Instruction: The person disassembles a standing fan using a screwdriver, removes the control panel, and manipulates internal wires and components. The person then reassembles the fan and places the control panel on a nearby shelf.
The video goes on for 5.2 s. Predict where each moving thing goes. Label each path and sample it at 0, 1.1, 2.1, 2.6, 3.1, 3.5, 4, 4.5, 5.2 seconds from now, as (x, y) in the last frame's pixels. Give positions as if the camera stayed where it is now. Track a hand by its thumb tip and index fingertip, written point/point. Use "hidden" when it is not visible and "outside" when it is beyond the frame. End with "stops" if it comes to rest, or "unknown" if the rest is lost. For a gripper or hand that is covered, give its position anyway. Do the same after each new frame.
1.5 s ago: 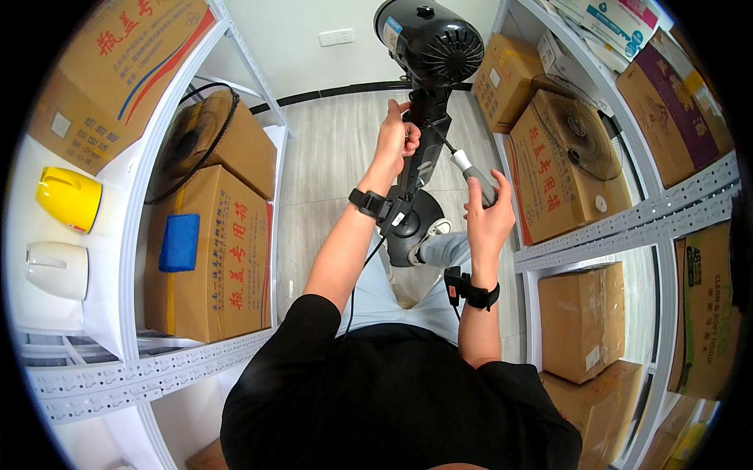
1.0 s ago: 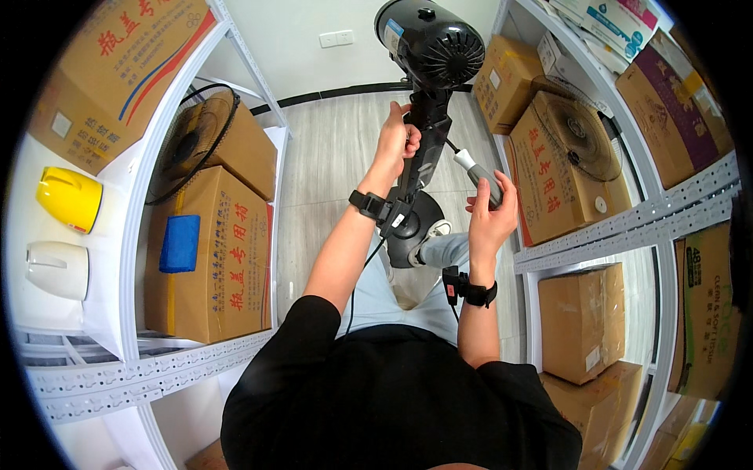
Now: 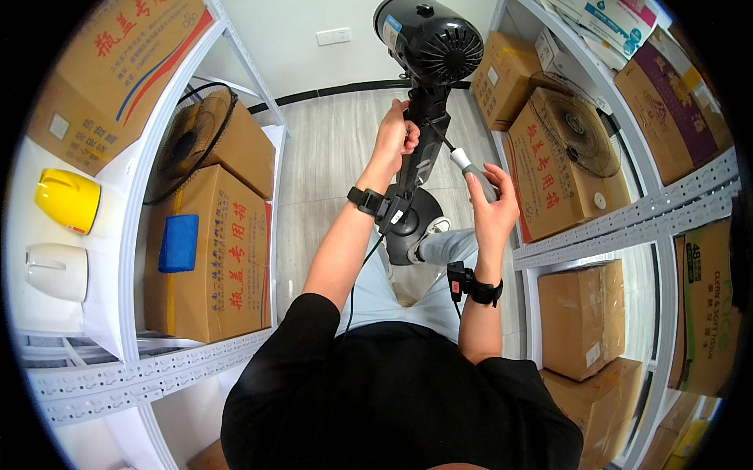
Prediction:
left hand: (394, 100)/(410, 105) (401, 107)/(411, 105) (405, 116)/(410, 104) (405, 115)/(410, 104) (403, 114)/(410, 104) (405, 115)/(411, 105) (425, 127)/(410, 103) stops
right hand: (471, 175)/(484, 168) (471, 185)/(484, 177) (476, 182)/(494, 171) (474, 183)/(491, 171) (483, 193)/(496, 184) (473, 188)/(487, 180) (465, 191)/(480, 181) (475, 183)/(491, 172) (479, 183)/(498, 175)

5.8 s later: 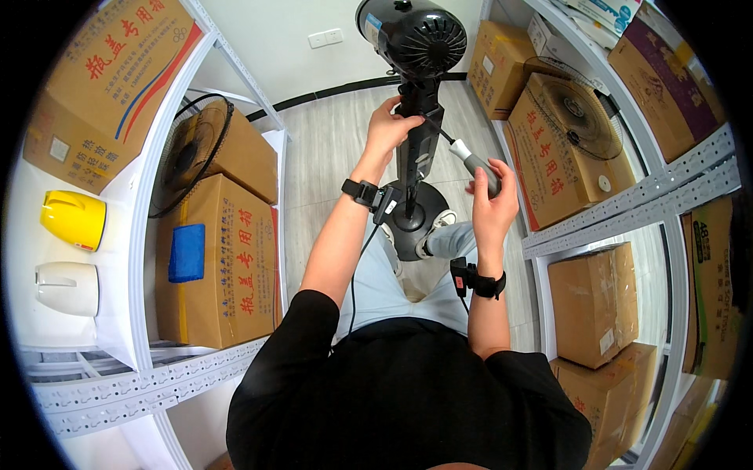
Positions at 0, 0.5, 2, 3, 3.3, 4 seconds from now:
gray and white screwdriver: (469, 160) (479, 167) (483, 150) (483, 148) (481, 151) (479, 155)
left hand: (420, 118)/(403, 98) (400, 101)/(408, 96) (410, 111)/(404, 98) (429, 118)/(405, 101) stops
right hand: (476, 173)/(492, 164) (484, 187)/(498, 177) (489, 164)/(502, 159) (488, 159)/(503, 156) (489, 161)/(499, 161) (478, 171)/(493, 163)

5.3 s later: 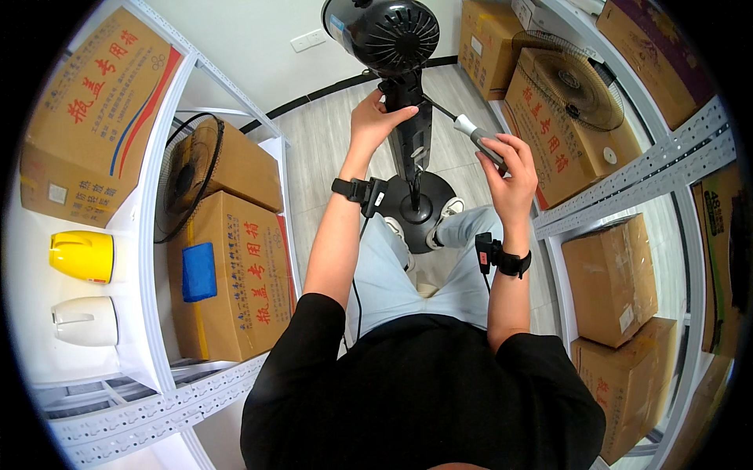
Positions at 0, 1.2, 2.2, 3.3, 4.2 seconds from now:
right hand: (481, 154)/(489, 140) (496, 149)/(501, 141) (486, 147)/(501, 140) (482, 151)/(497, 139) (488, 148)/(507, 135)

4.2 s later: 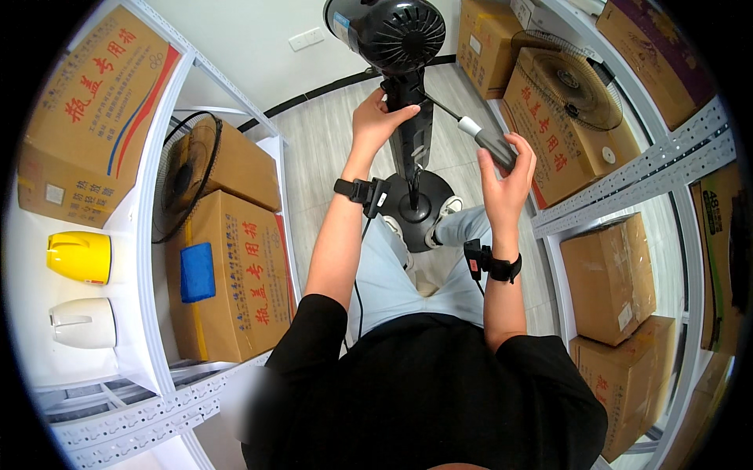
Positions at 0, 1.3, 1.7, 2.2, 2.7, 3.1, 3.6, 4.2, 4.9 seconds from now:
gray and white screwdriver: (479, 135) (482, 137) (480, 137) (486, 134) (489, 144) (487, 150) (453, 150) (496, 142) (442, 101)
left hand: (416, 110)/(393, 97) (416, 110)/(396, 97) (414, 110)/(394, 99) (416, 110)/(396, 97) (403, 106)/(391, 93) (375, 93)/(389, 93) (383, 96)/(392, 95) (384, 100)/(391, 92) (381, 110)/(387, 93)
right hand: (490, 148)/(508, 134) (487, 150)/(509, 136) (487, 150)/(507, 138) (494, 146)/(516, 134) (497, 158)/(511, 151) (499, 165)/(510, 157) (462, 162)/(473, 153) (486, 132)/(505, 118) (418, 90)/(420, 89)

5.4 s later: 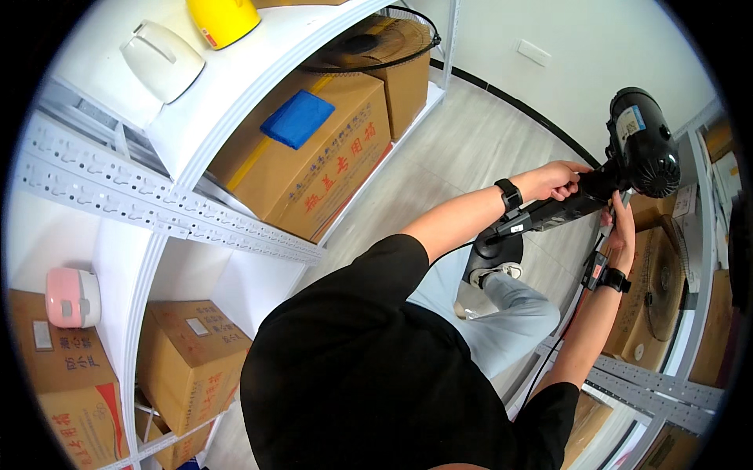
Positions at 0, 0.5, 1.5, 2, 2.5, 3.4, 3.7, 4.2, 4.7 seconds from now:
gray and white screwdriver: (614, 211) (617, 214) (615, 229) (614, 229) (612, 227) (611, 216) (610, 216) (603, 230) (539, 238)
black fan control panel: hidden hidden hidden hidden hidden (562, 194) (556, 194) (545, 166) (490, 131)
left hand: (574, 183)/(590, 173) (445, 136)/(457, 130) (273, 176)/(273, 166) (275, 172)/(271, 161) (274, 163)/(254, 152) (574, 200)/(589, 166) (570, 194)/(580, 188) (546, 149)/(555, 149) (473, 79)/(488, 84)
right hand: (614, 188)/(610, 192) (618, 190)/(613, 195) (626, 196)/(618, 201) (625, 195)/(616, 198) (624, 194)/(616, 196) (610, 192)/(606, 193) (608, 189)/(603, 190) (614, 211)/(612, 202) (529, 230)/(534, 230)

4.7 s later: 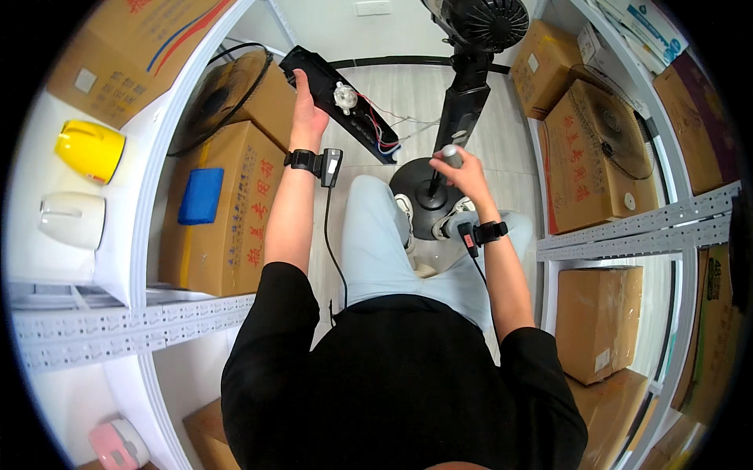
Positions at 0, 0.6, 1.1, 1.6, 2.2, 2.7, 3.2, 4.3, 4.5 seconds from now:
gray and white screwdriver: (447, 162) (404, 204) (396, 196) (464, 185) (403, 173) (405, 176) (395, 173) (376, 158) (390, 160)
black fan control panel: (341, 103) (360, 153) (362, 143) (376, 153) (373, 162) (377, 162) (376, 167) (384, 171) (386, 173)
left hand: (294, 73)/(315, 66) (313, 106)/(332, 111) (349, 135)/(373, 137) (361, 148)/(385, 147) (358, 159)/(373, 152) (363, 160)/(377, 153) (362, 161)/(378, 156) (370, 162)/(385, 160) (372, 163)/(387, 161)
right hand: (432, 162)/(439, 159) (394, 221)/(405, 198) (383, 210)/(396, 193) (455, 183)/(465, 176) (405, 182)/(410, 169) (405, 183)/(411, 172) (397, 181)/(401, 168) (378, 161)/(386, 150) (398, 160)/(401, 149)

